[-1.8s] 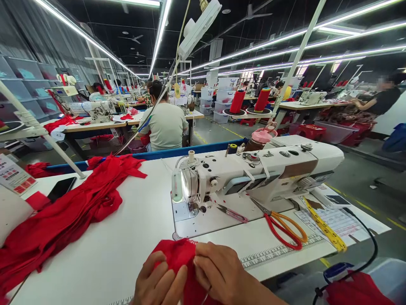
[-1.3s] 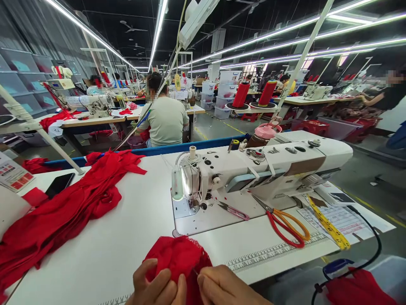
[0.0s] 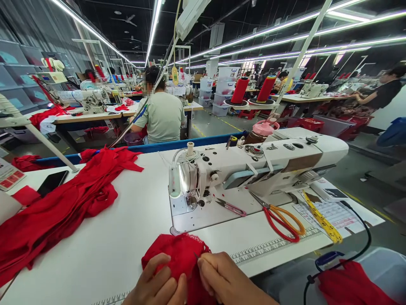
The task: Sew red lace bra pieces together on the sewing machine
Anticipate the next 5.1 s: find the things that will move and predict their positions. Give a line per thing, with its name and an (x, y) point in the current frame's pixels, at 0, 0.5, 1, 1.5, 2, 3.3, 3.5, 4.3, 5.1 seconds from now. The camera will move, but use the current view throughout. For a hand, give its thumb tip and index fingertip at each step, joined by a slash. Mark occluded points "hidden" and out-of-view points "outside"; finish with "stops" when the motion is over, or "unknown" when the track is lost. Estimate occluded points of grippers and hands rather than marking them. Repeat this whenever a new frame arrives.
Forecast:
red lace bra piece: (178, 261) (180, 264) (179, 266) (178, 265) (189, 272) (187, 270) (179, 272) (191, 276) (191, 275)
pink thread snips: (230, 208) (230, 208) (230, 208) (230, 208) (230, 208) (200, 238) (193, 253) (206, 237) (204, 241)
thin metal needle: (195, 263) (197, 249) (201, 246) (196, 252) (191, 257) (186, 232) (188, 231) (196, 225) hidden
left hand: (173, 278)/(186, 280) (176, 281)/(184, 283) (170, 281)/(181, 287) (173, 280)/(184, 284) (182, 259)/(185, 268) (175, 233)/(175, 247) (173, 227)/(175, 240) (187, 268)/(181, 265) (188, 264)/(185, 263)
right hand: (198, 256)/(211, 286) (196, 259)/(189, 261) (197, 252)/(203, 265) (195, 266)/(202, 273) (195, 258)/(191, 262) (195, 244)/(206, 252) (190, 268)/(199, 268) (192, 236)/(203, 243) (199, 242)/(208, 256)

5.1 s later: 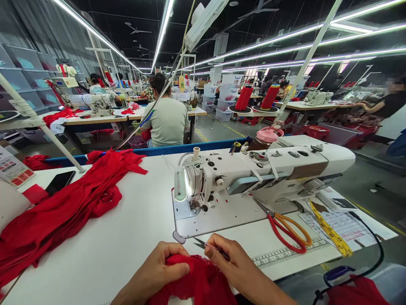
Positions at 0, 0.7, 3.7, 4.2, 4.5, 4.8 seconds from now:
red lace bra piece: (193, 281) (195, 280) (166, 267) (176, 267) (205, 267) (197, 243)
pink thread snips: (208, 247) (213, 235) (238, 222) (238, 222) (238, 222) hidden
left hand: (191, 269)/(188, 269) (191, 265)/(190, 264) (148, 248)/(181, 250) unknown
right hand: (202, 248)/(211, 262) (205, 240)/(215, 248) (185, 300)/(178, 279) (214, 285)/(208, 296) (258, 235)/(238, 230) (254, 248)/(232, 239)

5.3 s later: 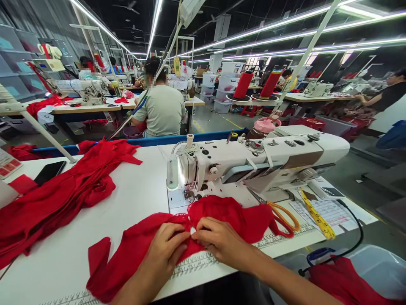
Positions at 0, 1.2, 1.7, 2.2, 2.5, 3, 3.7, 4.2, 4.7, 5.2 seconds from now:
left hand: (186, 242)/(193, 235) (184, 241)/(192, 235) (180, 262)/(188, 228) (178, 265)/(188, 228) (177, 266)/(188, 228) (174, 263)/(187, 229) (181, 270)/(182, 255) stops
right hand: (202, 238)/(193, 241) (209, 239)/(195, 234) (215, 249)/(197, 231) (218, 250)/(196, 229) (217, 250)/(195, 228) (217, 243)/(196, 228) (203, 251)/(186, 244) (202, 251)/(184, 243) (202, 253)/(184, 243) (201, 256)/(185, 245)

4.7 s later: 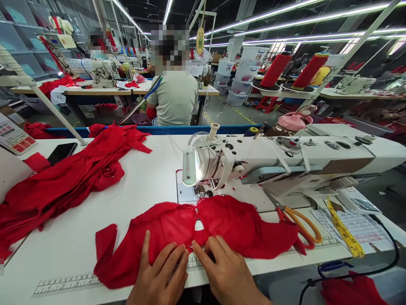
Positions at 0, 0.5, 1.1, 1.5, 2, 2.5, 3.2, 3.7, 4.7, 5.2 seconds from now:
red lace bra piece: (198, 233) (198, 233) (197, 233) (195, 237) (196, 237) (197, 235) (195, 241) (195, 238) (197, 236) (195, 232)
thin metal needle: (188, 247) (188, 247) (187, 247) hidden hidden hidden hidden hidden (233, 255) (221, 241)
left hand: (188, 266)/(190, 253) (188, 266)/(191, 253) (188, 266)/(192, 252) (186, 273)/(194, 261) (186, 280)/(192, 270) (183, 279)/(189, 270) (173, 278)/(182, 274) (164, 277)/(176, 273) (180, 249)/(192, 238) (179, 248)/(189, 225)
right hand: (211, 253)/(193, 241) (211, 256)/(193, 242) (206, 251)/(193, 243) (212, 239)/(201, 235) (199, 256)/(193, 256) (195, 254)/(194, 262) (218, 238)/(211, 248) (201, 254)/(189, 255) (232, 246)/(206, 238) (213, 258)/(201, 227)

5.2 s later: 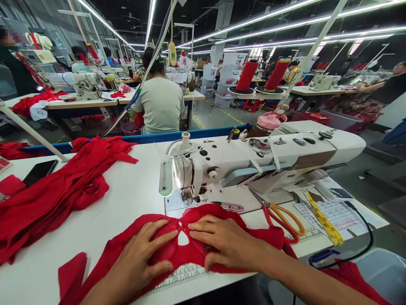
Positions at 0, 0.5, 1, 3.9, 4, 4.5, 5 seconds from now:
red lace bra piece: (183, 241) (182, 242) (182, 245) (165, 244) (165, 244) (183, 240) (184, 235)
thin metal needle: (208, 247) (207, 246) (207, 246) hidden (212, 273) (212, 257) hidden
left hand: (167, 261)/(176, 234) (166, 281)/(177, 232) (167, 288)/(177, 232) (143, 285)/(154, 263) (151, 265)/(161, 250) (175, 242)/(183, 231) (175, 237)/(176, 215)
right hand: (201, 266)/(188, 235) (208, 271)/(187, 232) (207, 269)/(187, 234) (235, 250)/(214, 245) (208, 242)/(188, 242) (203, 234)/(190, 231) (186, 248)/(185, 222)

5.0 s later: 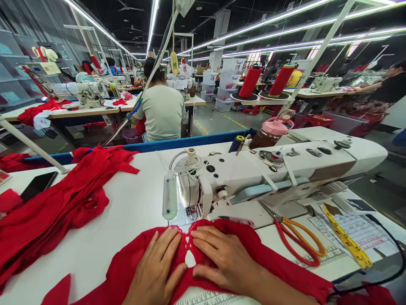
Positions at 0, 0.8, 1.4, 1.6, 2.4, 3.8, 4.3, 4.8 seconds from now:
pink thread snips: (239, 220) (239, 220) (239, 220) (239, 220) (239, 220) (233, 217) (207, 262) (198, 258)
left hand: (180, 260)/(181, 234) (178, 260)/(184, 237) (186, 270)/(180, 233) (186, 270)/(181, 233) (182, 264)/(186, 250) (181, 256)/(184, 265) (182, 257)/(184, 265) (180, 257)/(184, 261)
right hand: (193, 274)/(191, 242) (193, 275)/(192, 239) (194, 283)/(192, 238) (195, 282)/(192, 238) (208, 293)/(201, 270) (241, 216)/(237, 218) (215, 269)/(218, 271) (201, 264)/(212, 264)

